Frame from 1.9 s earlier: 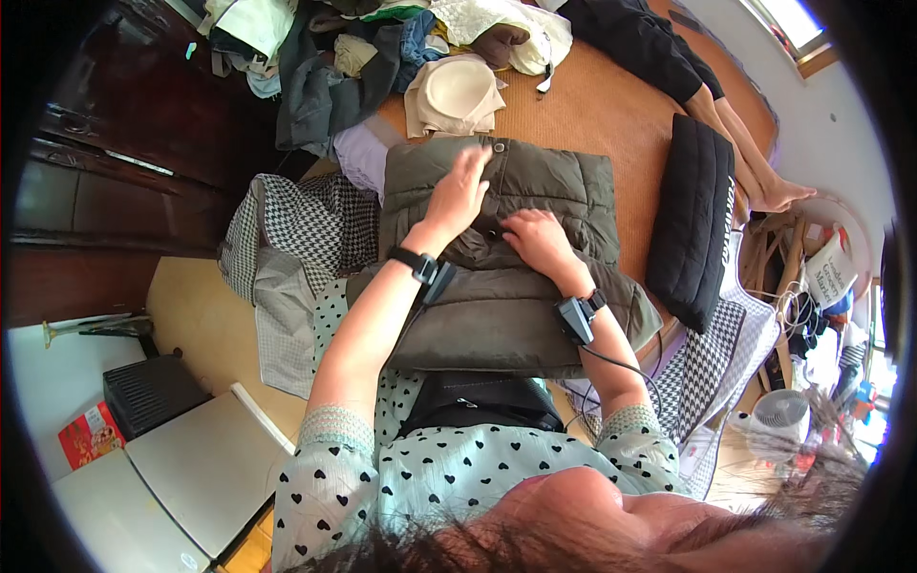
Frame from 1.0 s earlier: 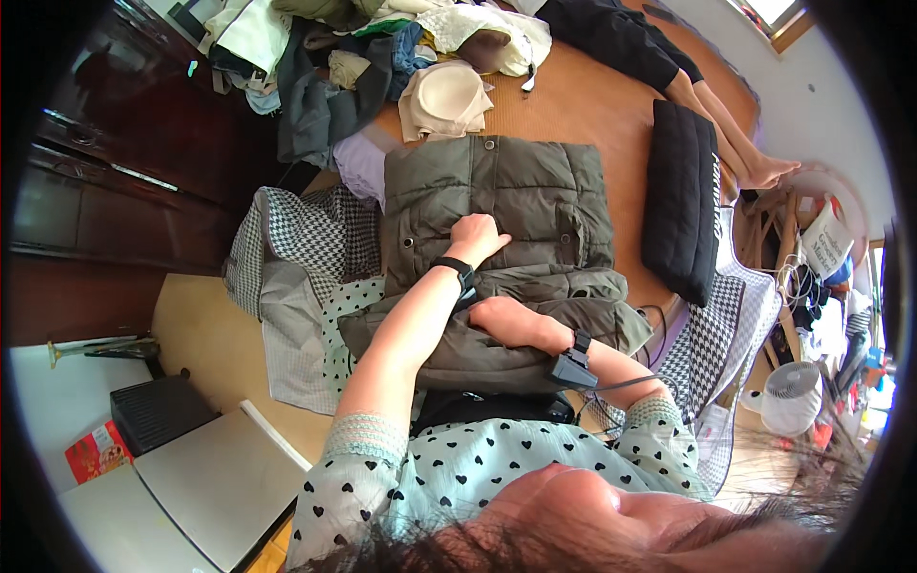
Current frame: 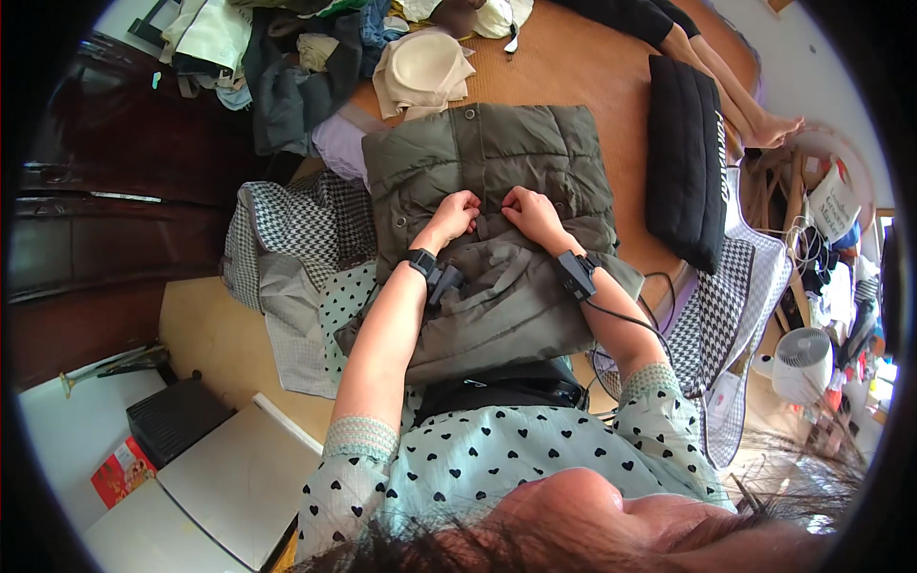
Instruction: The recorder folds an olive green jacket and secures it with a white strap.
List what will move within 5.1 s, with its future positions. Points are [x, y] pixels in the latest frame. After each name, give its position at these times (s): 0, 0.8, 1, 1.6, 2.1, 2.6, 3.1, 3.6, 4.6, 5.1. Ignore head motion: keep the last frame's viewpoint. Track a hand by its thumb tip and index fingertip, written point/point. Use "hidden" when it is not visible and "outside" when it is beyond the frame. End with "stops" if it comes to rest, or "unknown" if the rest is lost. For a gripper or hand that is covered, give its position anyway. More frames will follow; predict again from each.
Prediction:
olive green padded jacket: [490, 241] [490, 239] [488, 240] [488, 240] [489, 241] [489, 246] [491, 245] [489, 264] [491, 271] [491, 274]
left hand: [477, 210]/[479, 206] [483, 210]/[485, 205] [478, 208]/[476, 207] [484, 211]/[473, 215] [486, 215]/[477, 217] [485, 224]/[482, 220] [488, 273]/[487, 268] [506, 347]/[498, 333] [496, 313]/[473, 315] [491, 315]/[472, 309]
right hand: [504, 211]/[509, 204] [496, 211]/[504, 206] [497, 208]/[501, 204] [493, 209]/[498, 207] [494, 213]/[499, 207] [495, 223]/[499, 219] [519, 237]/[519, 232] [526, 276]/[533, 287] [507, 328]/[487, 314] [520, 345]/[515, 339]

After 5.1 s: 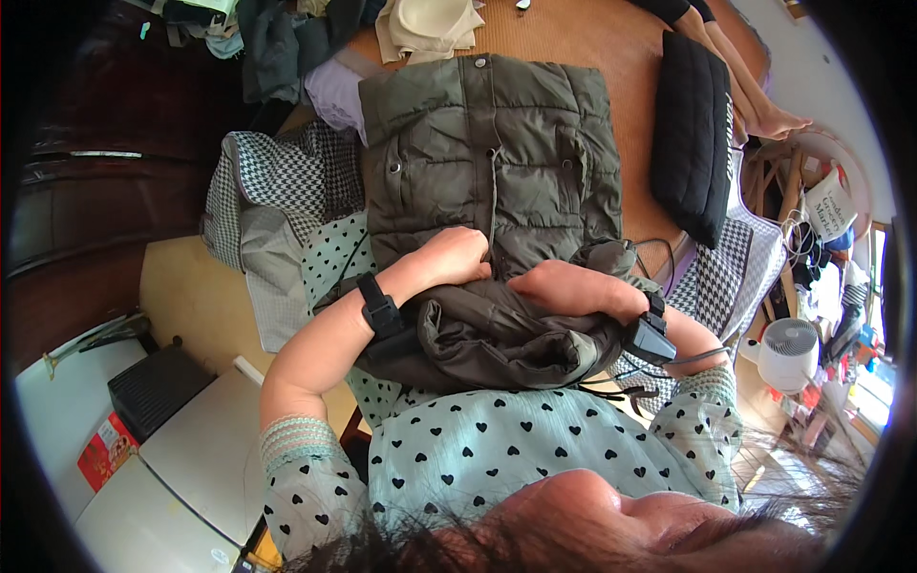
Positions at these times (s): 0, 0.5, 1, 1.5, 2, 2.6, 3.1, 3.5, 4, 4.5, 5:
olive green padded jacket: [493, 226] [493, 222] [492, 216] [493, 214] [491, 211] [492, 212] [489, 206] [494, 206] [495, 180] [497, 173] [500, 173]
left hand: [489, 270]/[469, 263] [484, 259]/[474, 257] [503, 229]/[485, 233] [504, 226]/[490, 228] [503, 227]/[488, 228] [501, 226]/[490, 223] [497, 216]/[492, 216] [402, 330]/[411, 231] [405, 210]/[409, 160] [476, 237]/[492, 180] [482, 198]/[471, 164]
right hand: [522, 302]/[516, 296] [507, 262]/[532, 251] [521, 227]/[537, 228] [514, 225]/[530, 226] [520, 225]/[535, 230] [521, 231]/[528, 227] [519, 210]/[527, 213] [579, 316]/[531, 219] [543, 185]/[538, 160] [568, 153]/[574, 165] [580, 196]/[577, 191]

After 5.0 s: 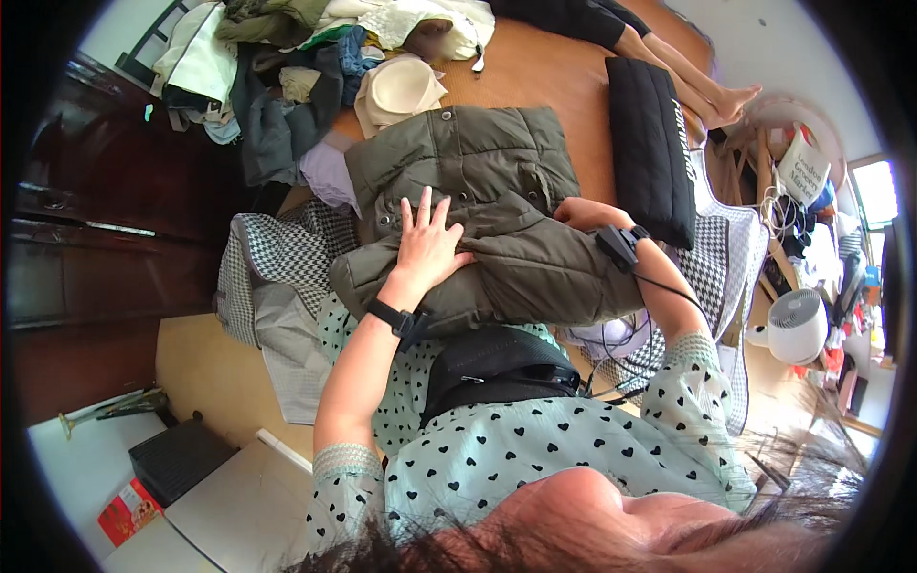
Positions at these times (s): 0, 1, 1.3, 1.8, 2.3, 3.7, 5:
olive green padded jacket: [480, 226] [478, 218] [480, 214] [484, 225] [469, 164] [498, 204] [492, 202]
left hand: [467, 252]/[452, 223] [440, 155]/[425, 131] [444, 175]/[435, 145] [443, 187]/[448, 165] [388, 88]/[394, 69] [462, 207]/[494, 187] [429, 194]/[425, 198]
right hand: [556, 232]/[554, 229] [476, 269]/[462, 222] [479, 275]/[466, 233] [482, 281]/[464, 248] [550, 234]/[511, 200] [511, 228]/[500, 224] [517, 217]/[482, 192]

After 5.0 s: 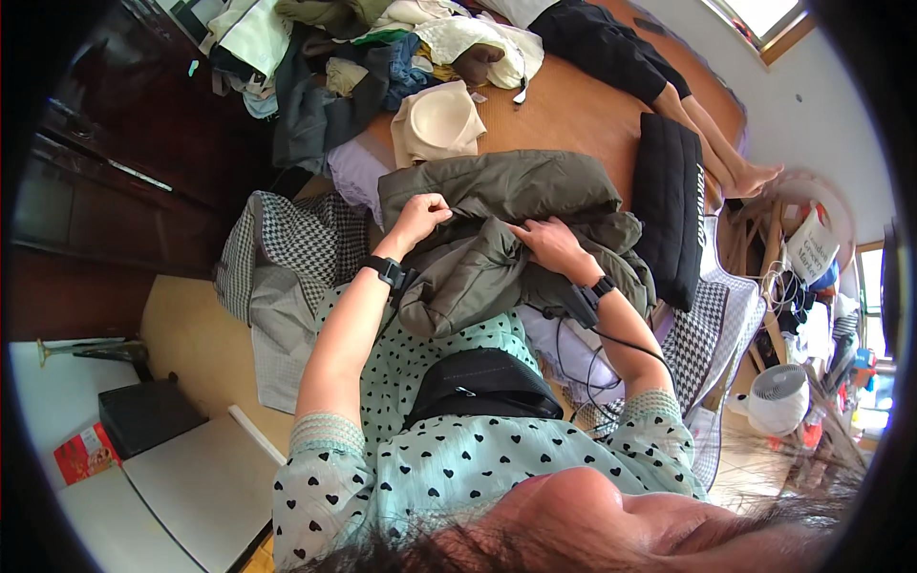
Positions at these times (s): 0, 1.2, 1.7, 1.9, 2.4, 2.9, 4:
olive green padded jacket: [509, 233] [508, 230] [507, 227] [512, 231] [509, 236] [508, 235] [498, 206]
left hand: [450, 214]/[445, 217] [445, 236]/[443, 231] [434, 219]/[432, 214] [411, 211]/[407, 206] [413, 221]/[410, 215] [413, 216]/[410, 212] [443, 252]/[441, 248]
right hand: [529, 253]/[501, 223] [473, 284]/[467, 239] [446, 269]/[436, 232] [448, 287]/[427, 230] [461, 306]/[456, 288] [459, 295]/[449, 263] [421, 234]/[418, 223]

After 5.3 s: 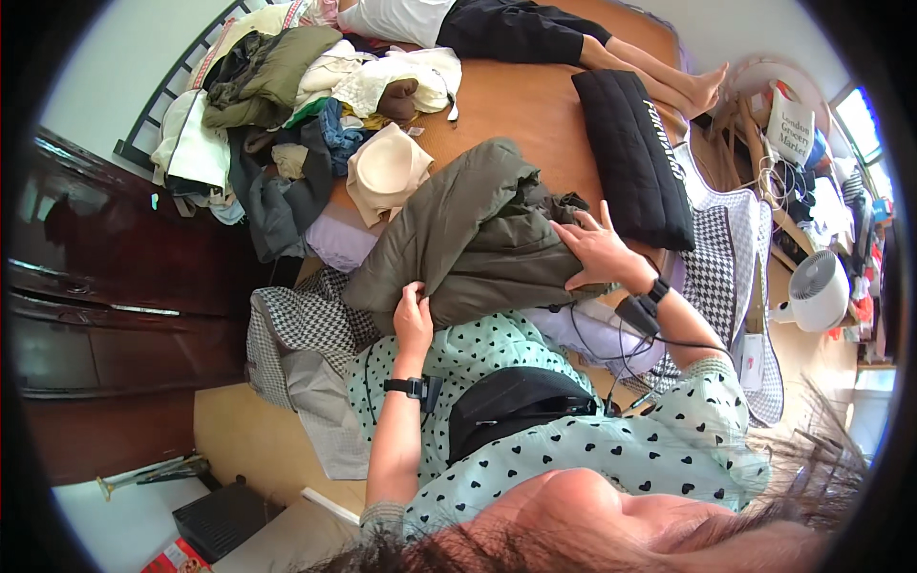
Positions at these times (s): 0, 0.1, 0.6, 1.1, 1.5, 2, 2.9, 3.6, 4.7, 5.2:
olive green padded jacket: [480, 241] [480, 241] [461, 238] [451, 231] [453, 229] [443, 237] [449, 235] [444, 234] [441, 242] [465, 242]
left hand: [426, 296]/[422, 289] [427, 297]/[423, 285] [446, 307]/[444, 299] [420, 284]/[417, 278] [439, 224]/[431, 195] [471, 214]/[481, 193] [473, 245]/[467, 224] [471, 204]/[472, 186] [514, 219]/[521, 201] [558, 200]/[567, 188]
right hand: [568, 282]/[554, 213] [564, 268]/[561, 215] [494, 229]/[485, 209] [487, 195]/[486, 191] [481, 189]/[481, 188] [456, 207]/[454, 193] [536, 213]/[534, 165] [505, 240]/[501, 206] [510, 260]/[507, 234] [523, 211]/[528, 203]

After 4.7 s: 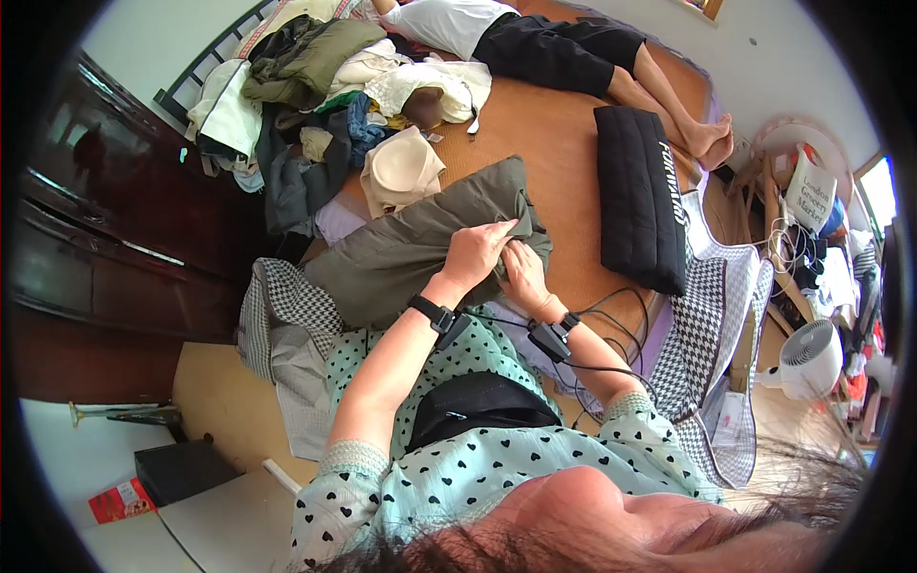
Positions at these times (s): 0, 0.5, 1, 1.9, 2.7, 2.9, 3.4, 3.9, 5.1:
olive green padded jacket: [434, 246] [457, 250] [471, 276] [461, 273] [460, 267] [460, 269] [464, 268] [461, 263] [455, 264]
left hand: [505, 235]/[515, 219] [547, 223]/[558, 212] [535, 217]/[541, 207] [529, 220]/[532, 213] [455, 264]/[455, 241] [479, 283]/[487, 266] [468, 286]/[475, 265] [463, 269]/[465, 245] [392, 304]/[387, 305]
right hand: [498, 275]/[499, 249] [521, 232]/[527, 225] [541, 221]/[544, 226] [515, 251]/[516, 244] [517, 220]/[515, 206] [520, 219]/[518, 204] [530, 245]/[532, 233] [480, 268]/[476, 259] [468, 237]/[464, 219]

